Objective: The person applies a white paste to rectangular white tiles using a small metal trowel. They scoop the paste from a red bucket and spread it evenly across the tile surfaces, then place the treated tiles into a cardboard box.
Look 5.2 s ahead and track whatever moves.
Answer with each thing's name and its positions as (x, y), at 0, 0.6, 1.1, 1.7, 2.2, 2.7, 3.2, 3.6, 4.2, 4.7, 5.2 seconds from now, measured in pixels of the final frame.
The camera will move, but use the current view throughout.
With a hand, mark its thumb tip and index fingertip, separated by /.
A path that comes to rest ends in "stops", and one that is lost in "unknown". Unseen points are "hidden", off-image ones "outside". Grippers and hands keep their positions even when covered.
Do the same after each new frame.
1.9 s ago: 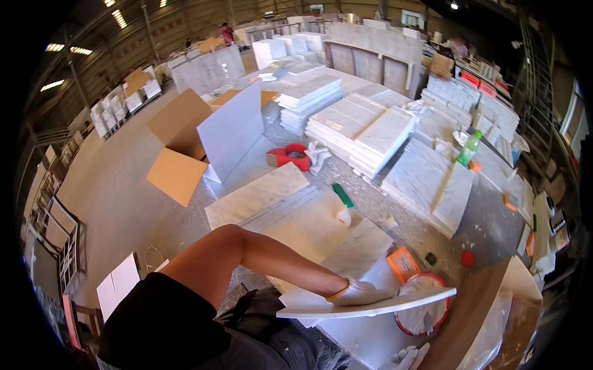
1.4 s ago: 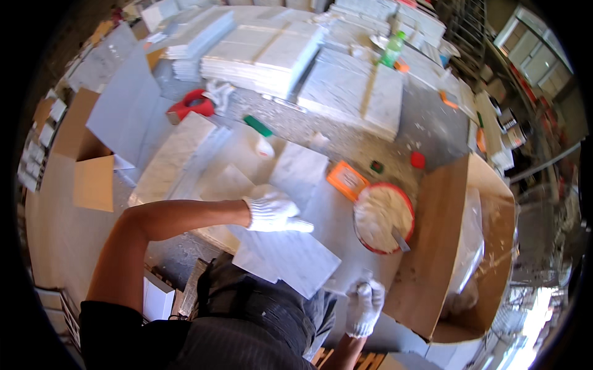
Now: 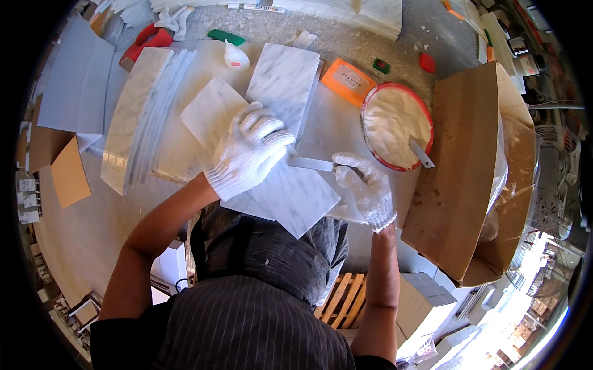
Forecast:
thin metal scraper blade: (312, 164) (299, 168) (297, 167) (299, 169) (297, 166) (295, 167) (370, 184) (325, 191) (341, 180) (317, 182) (314, 182)
left hand: (279, 151)/(286, 138) (281, 150)/(287, 139) (280, 150)/(286, 139) (277, 150)/(286, 138) (279, 147)/(286, 137) (281, 146)/(287, 136) (284, 150)/(286, 134) (336, 216)/(336, 205) (290, 163)/(295, 149) (292, 168)/(296, 155) (292, 166)/(294, 154)
right hand: (340, 172)/(335, 160) (330, 171)/(320, 161) (326, 177)/(319, 162) (328, 180)/(322, 166) (326, 179)/(317, 164) (325, 177)/(315, 163) (385, 204)/(386, 185) (338, 213)/(353, 185) (351, 203)/(352, 190) (335, 212)/(331, 188) (335, 209)/(322, 183)

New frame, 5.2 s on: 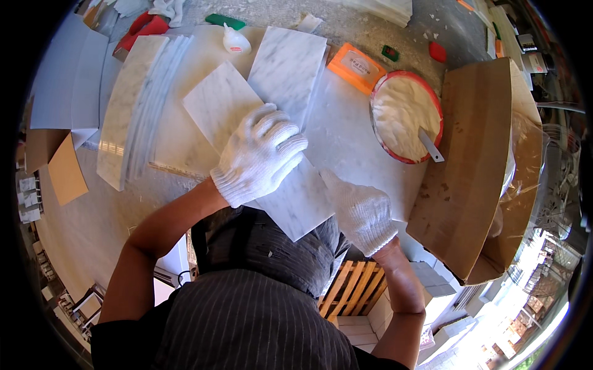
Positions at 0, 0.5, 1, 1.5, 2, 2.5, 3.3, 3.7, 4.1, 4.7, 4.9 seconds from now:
rectangular white marble tile: (258, 151) (258, 150) (262, 152) (260, 151) (266, 150) (262, 156) (253, 170) stops
thin metal scraper blade: (319, 173) (321, 174) (316, 168) (315, 165) (378, 199) (334, 182) (337, 183) (325, 167) (339, 160) (311, 172) (320, 166)
left hand: (296, 157)/(299, 143) (298, 157)/(300, 144) (296, 152)/(298, 141) (296, 151)/(299, 142) (306, 155)/(306, 141) (287, 158)/(302, 119) (276, 203)/(276, 180) (282, 200)/(286, 146) (284, 199)/(282, 144) stops
right hand: (341, 201)/(328, 174) (343, 205)/(335, 175) (338, 198)/(330, 175) (335, 193)/(330, 176) (373, 213)/(365, 206) (336, 202)/(334, 202) (346, 204)/(352, 188) (337, 195)/(339, 174) (345, 190)/(347, 169) (318, 199)/(323, 179) (327, 196)/(333, 177)

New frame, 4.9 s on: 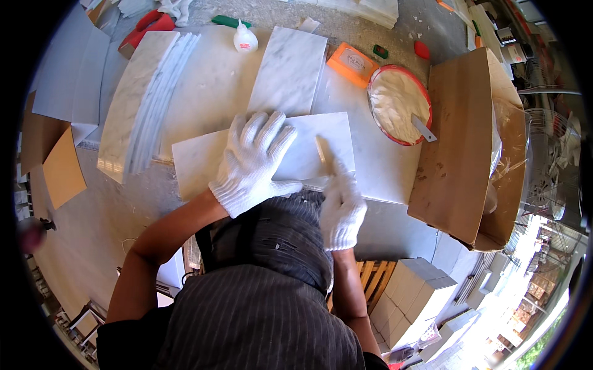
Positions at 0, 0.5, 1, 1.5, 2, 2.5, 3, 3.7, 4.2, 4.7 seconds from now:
rectangular white marble tile: (264, 154) (264, 153) (266, 153) (264, 154) (268, 143) (259, 121) (255, 129) (260, 125) (255, 140) (255, 134)
thin metal scraper blade: (324, 154) (319, 156) (330, 170) (371, 154) (372, 157) (363, 100) (358, 104) (279, 114) (409, 149) (290, 156)
left hand: (292, 183)/(290, 130) (292, 184)/(289, 129) (276, 207)/(289, 147) (237, 181)/(263, 144) (221, 164)/(256, 138) (254, 131)/(252, 108) (258, 138)/(257, 118) (257, 132)/(256, 116) (248, 142)/(253, 129) (252, 143)/(252, 130)
right hand: (333, 180)/(337, 163) (333, 180)/(331, 161) (346, 194)/(347, 173) (365, 183)/(376, 163) (363, 185)/(373, 165) (360, 138)/(373, 111) (347, 141)/(360, 116) (293, 151)/(301, 124) (400, 169)/(402, 152) (332, 150)/(312, 136)

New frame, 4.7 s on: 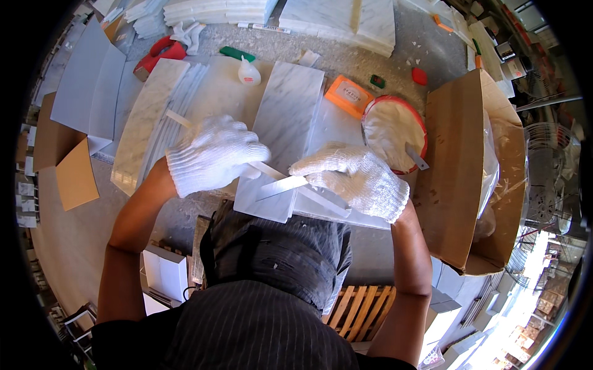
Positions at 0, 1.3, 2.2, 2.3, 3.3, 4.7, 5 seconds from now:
thin metal scraper blade: (283, 186) (280, 187) (286, 189) (281, 183) (294, 195) (287, 193) (293, 190)
right hand: (321, 181)/(303, 168) (325, 190)/(304, 174) (322, 188)/(305, 173) (319, 186)/(303, 172) (334, 197)/(317, 184) (329, 192)/(309, 179) (332, 192)/(313, 178)

